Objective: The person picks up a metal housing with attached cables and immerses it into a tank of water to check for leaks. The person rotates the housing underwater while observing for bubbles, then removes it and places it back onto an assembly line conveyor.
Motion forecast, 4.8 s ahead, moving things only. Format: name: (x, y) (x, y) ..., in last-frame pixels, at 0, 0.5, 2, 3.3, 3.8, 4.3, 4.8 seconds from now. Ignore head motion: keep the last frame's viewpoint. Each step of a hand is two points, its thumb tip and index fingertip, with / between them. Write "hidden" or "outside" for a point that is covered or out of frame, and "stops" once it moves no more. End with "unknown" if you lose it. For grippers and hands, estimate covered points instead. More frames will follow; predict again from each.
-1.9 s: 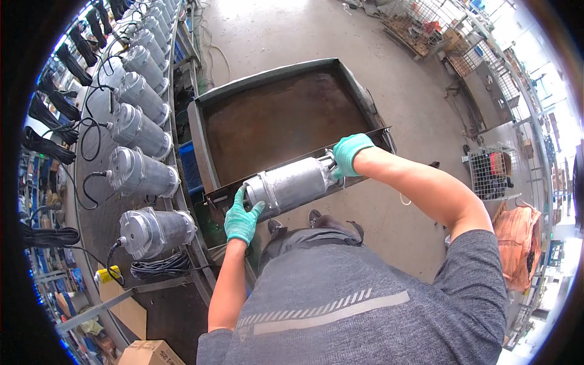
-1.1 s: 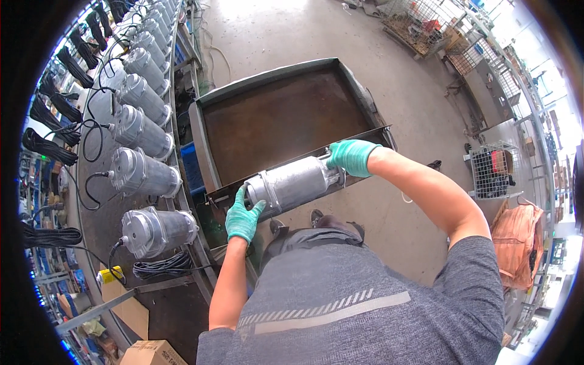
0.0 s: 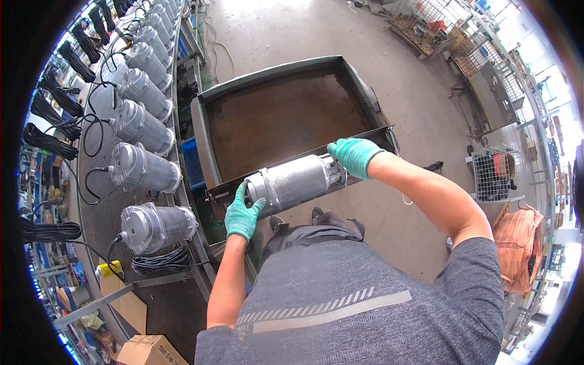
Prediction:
silver metal pump housing: (292, 183) (291, 183) (300, 177) (295, 178) (254, 309) outside outside
right hand: (343, 160)/(340, 152) (342, 162)/(336, 158) (353, 146)/(350, 148) (329, 145)/(326, 152) (280, 281)/(280, 285) (260, 359)/(260, 358) (259, 364)/(262, 362)

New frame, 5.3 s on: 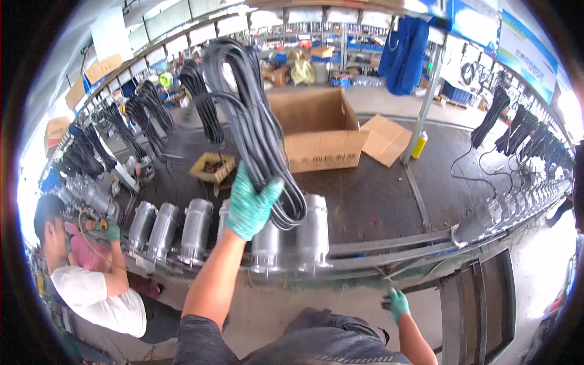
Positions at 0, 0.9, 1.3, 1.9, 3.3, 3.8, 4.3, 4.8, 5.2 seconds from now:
coiled black cable: (253, 132) (295, 85) (289, 83) (299, 99) stops
coiled black cable: (490, 117) (490, 117) (490, 117) (490, 117) (480, 110) (468, 130) (438, 186) stops
left hand: (281, 180)/(267, 155) (306, 114)/(285, 105) (290, 122)/(270, 115) (296, 147)/(285, 133) (488, 138)/(482, 128) (479, 156)/(474, 142) (477, 199)/(470, 207) (486, 201)/(485, 199) (502, 196)/(494, 209)
right hand: (392, 289)/(388, 289) (419, 340)/(414, 343) (418, 342)/(414, 344) outside outside (429, 363)/(426, 364) outside stops

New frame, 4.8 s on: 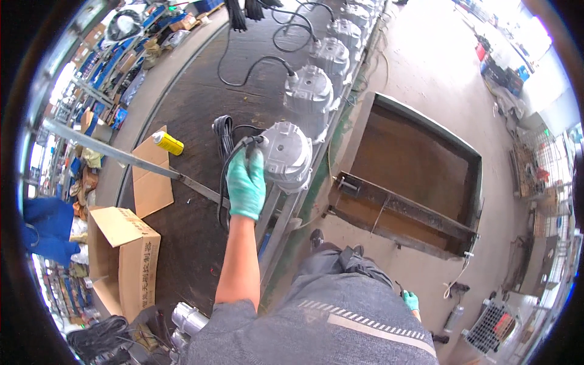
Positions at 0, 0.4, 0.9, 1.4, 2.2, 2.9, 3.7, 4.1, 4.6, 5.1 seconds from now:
silver metal pump housing: (286, 157) (299, 164) (377, 222) (397, 220) (397, 218) (397, 219) stops
metal socket wrench: hidden hidden hidden (469, 253) (469, 253) (469, 253) (469, 253) (467, 251) (464, 248) (458, 239)
left hand: (257, 152)/(256, 144) (263, 134)/(274, 158) (336, 176)/(348, 208) (353, 190)/(357, 199) (374, 220)/(372, 194) (372, 220)/(372, 196) (376, 221)/(378, 196) stops
right hand: (404, 289)/(402, 290) (407, 289)/(404, 291) (417, 222)/(405, 224) (442, 224)/(443, 230) (441, 219)/(441, 224) (441, 221)/(441, 227) (442, 219)/(441, 224) (460, 238)/(461, 241) (460, 247)/(459, 249) (454, 243)/(458, 236)

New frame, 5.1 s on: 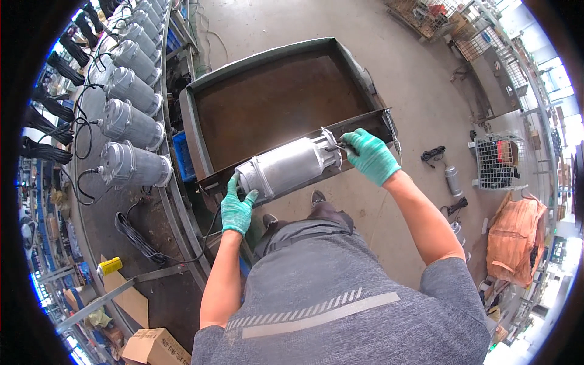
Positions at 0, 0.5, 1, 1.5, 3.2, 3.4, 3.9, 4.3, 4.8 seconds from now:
metal socket wrench: (341, 146) (327, 149) (331, 150) (329, 150) hidden hidden hidden hidden (325, 147)
right hand: (348, 149)/(345, 139) (339, 155)/(335, 152) (342, 148)/(345, 147) (334, 147)/(345, 149) (338, 156)/(330, 148) (325, 141)/(331, 134) (334, 154)/(331, 150) (327, 156)/(320, 148) (318, 156)/(328, 136)

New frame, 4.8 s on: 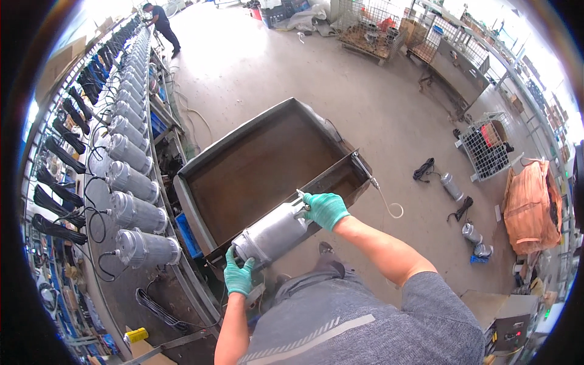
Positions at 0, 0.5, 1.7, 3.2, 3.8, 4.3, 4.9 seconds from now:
metal socket wrench: (302, 207) (302, 207) (319, 196) (307, 207) (335, 186) hidden hidden
left hand: (254, 261)/(233, 246) (252, 261)/(232, 245) (254, 259)/(234, 245) (258, 262)/(241, 246) (252, 261)/(234, 242) (251, 262)/(232, 246) (225, 273)/(219, 270)
right hand: (300, 215)/(304, 195) (298, 212)/(304, 193) (319, 194)/(321, 186) (311, 212)/(313, 203) (337, 192)/(333, 183) (355, 159)/(358, 158) (316, 216)/(307, 186)

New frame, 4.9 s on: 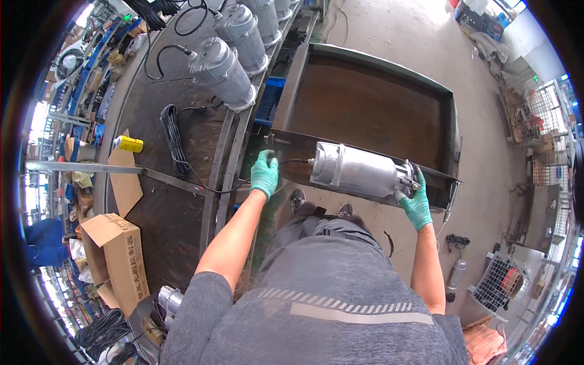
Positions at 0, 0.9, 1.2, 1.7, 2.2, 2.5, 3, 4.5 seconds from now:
metal socket wrench: (271, 149) (298, 158) (306, 164) (308, 163) (309, 164) (308, 163) (309, 164) (292, 161)
left hand: (272, 159)/(269, 152) (289, 155)/(288, 151) (299, 160)/(302, 161) (301, 159)/(303, 165) (306, 169)/(310, 158) (304, 166)/(306, 155) (303, 168)/(308, 156) (293, 166)/(297, 154)
right hand: (397, 194)/(413, 166) (406, 177)/(417, 167) (406, 177)/(416, 166) (405, 176)/(415, 166) (405, 176)/(415, 166) (405, 177)/(415, 167) (404, 178)/(414, 166) (392, 180)/(406, 164)

